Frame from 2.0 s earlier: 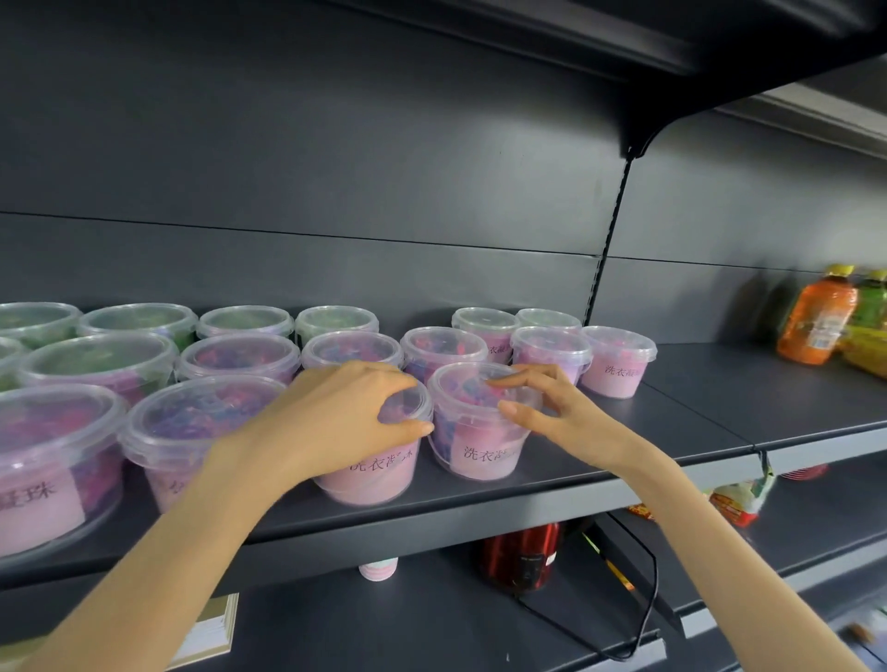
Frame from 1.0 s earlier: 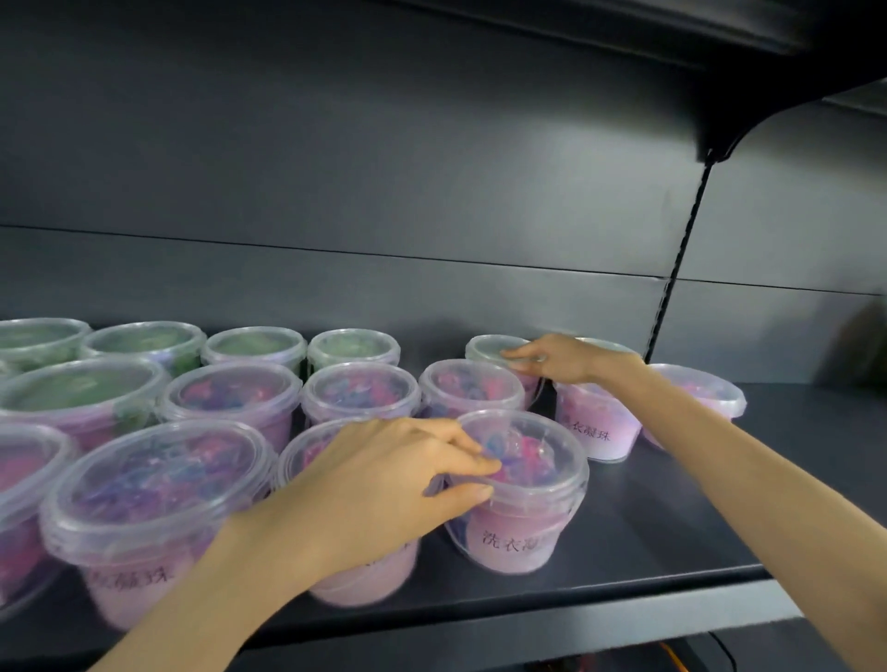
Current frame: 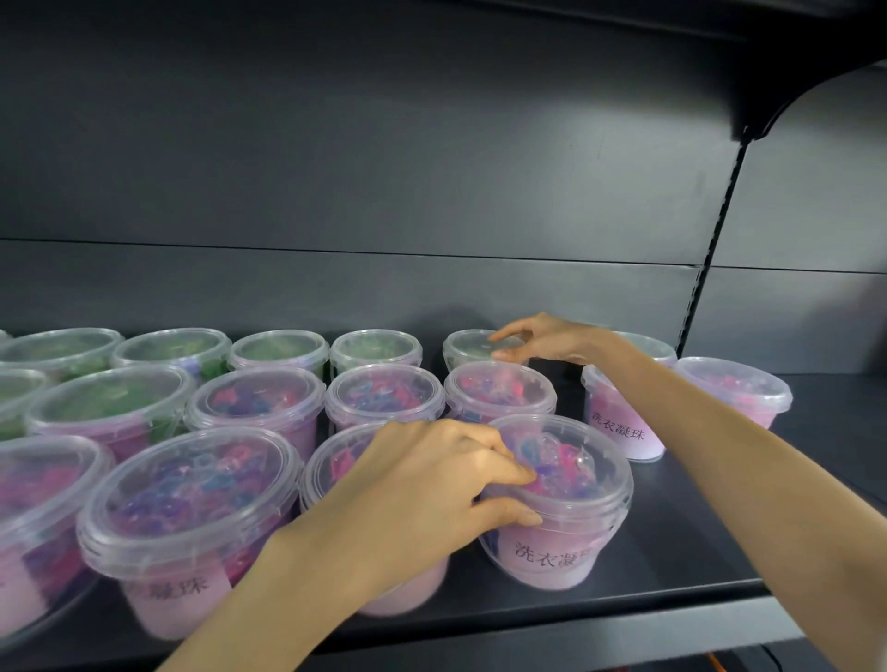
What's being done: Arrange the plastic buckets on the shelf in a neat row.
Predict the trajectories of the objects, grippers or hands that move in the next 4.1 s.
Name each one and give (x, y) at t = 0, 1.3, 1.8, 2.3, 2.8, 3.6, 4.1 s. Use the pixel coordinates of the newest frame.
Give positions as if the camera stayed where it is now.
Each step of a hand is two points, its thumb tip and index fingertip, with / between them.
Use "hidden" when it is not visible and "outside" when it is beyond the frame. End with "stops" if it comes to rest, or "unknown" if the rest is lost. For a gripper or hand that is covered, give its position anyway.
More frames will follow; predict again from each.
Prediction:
clear bucket of green pods: (482, 358) (464, 354) stops
clear bucket of green pods: (640, 352) (640, 352) (640, 352) (633, 360) (569, 355) (548, 353) (548, 353)
clear bucket of pink and blue pods with pink label: (730, 398) (730, 398) (730, 398) (730, 398) (730, 398) (730, 411) (754, 440)
left hand: (557, 512)/(556, 460) (589, 529)/(593, 457) (602, 539)/(600, 461) (614, 549)/(613, 467) (609, 552)/(611, 460) (603, 548)/(604, 459) (599, 557)/(592, 461)
right hand: (493, 360)/(485, 344) (630, 424)/(620, 385) (632, 422)/(603, 384) (655, 342)/(639, 340) (583, 351)/(575, 350) (670, 345)/(676, 350) (722, 390)/(713, 397)

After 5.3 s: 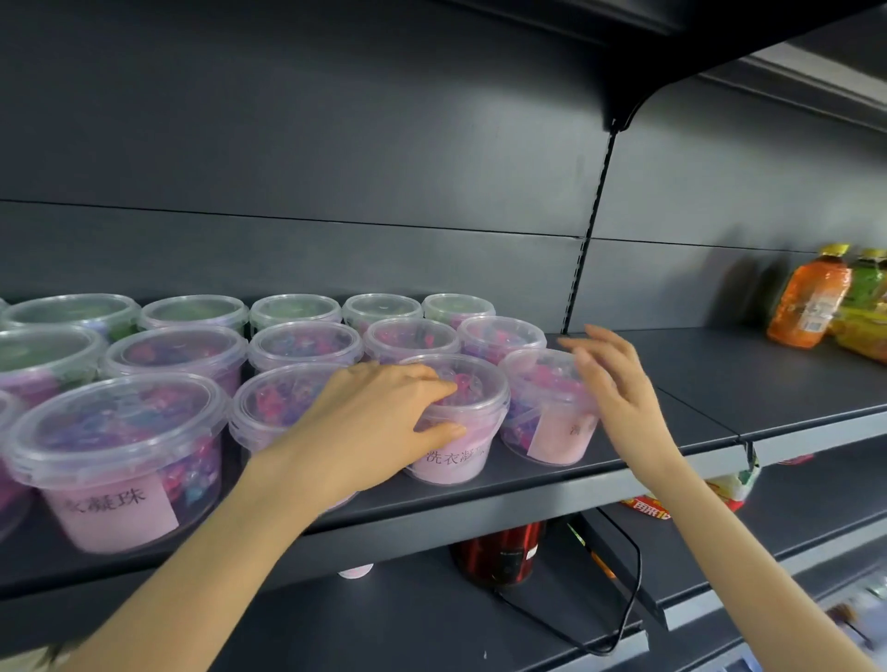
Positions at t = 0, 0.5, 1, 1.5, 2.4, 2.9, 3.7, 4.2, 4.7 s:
clear bucket of pink and blue pods with pink label: (453, 418) (448, 417) (433, 410) (433, 410) (436, 415) (440, 409) stops
clear bucket of pink and blue pods with pink label: (552, 406) (555, 411) (610, 407) (590, 400) (562, 405) (560, 407) (560, 407) hidden hidden
left hand: (472, 411)/(477, 360) (465, 454)/(476, 420) (604, 414)/(582, 383) (617, 405)/(605, 392) (484, 412)/(474, 382) (346, 458)/(328, 394) outside outside outside
right hand: (571, 356)/(553, 345) (537, 429)/(580, 374) (640, 314)/(622, 291) (542, 332)/(522, 327) (546, 432)/(581, 360) (421, 443)/(418, 382) (48, 523)/(82, 420) outside outside

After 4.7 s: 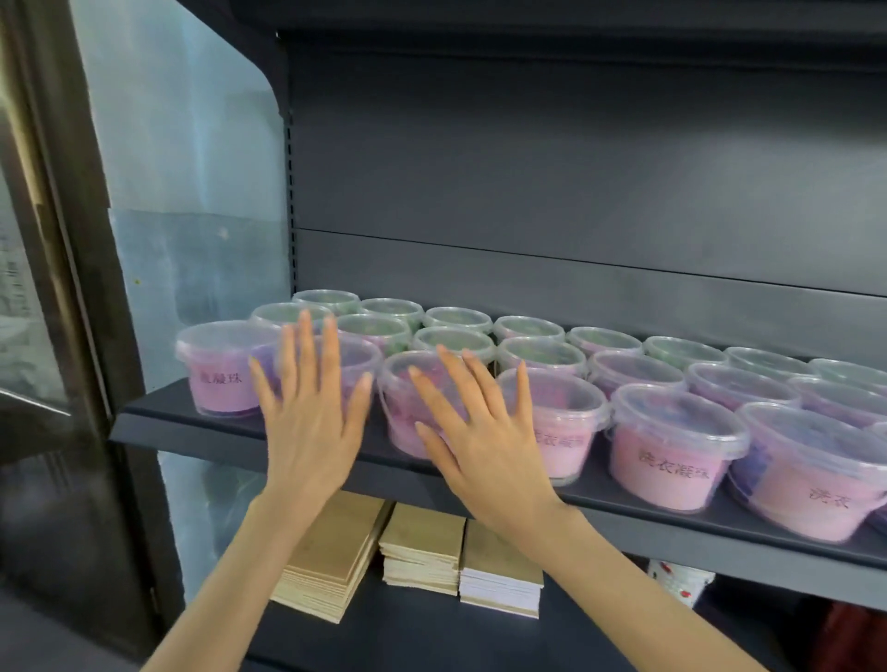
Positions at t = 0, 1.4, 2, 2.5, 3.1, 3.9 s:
left hand: (364, 372)/(325, 321) (173, 294)/(202, 303) (256, 287)/(304, 328) (278, 269)/(302, 309) (286, 278)/(310, 312) (211, 335)/(251, 302)
right hand: (428, 417)/(424, 366) (277, 375)/(302, 333) (293, 380)/(305, 340) (288, 358)/(305, 322) (289, 359)/(325, 332) (390, 391)/(417, 339)

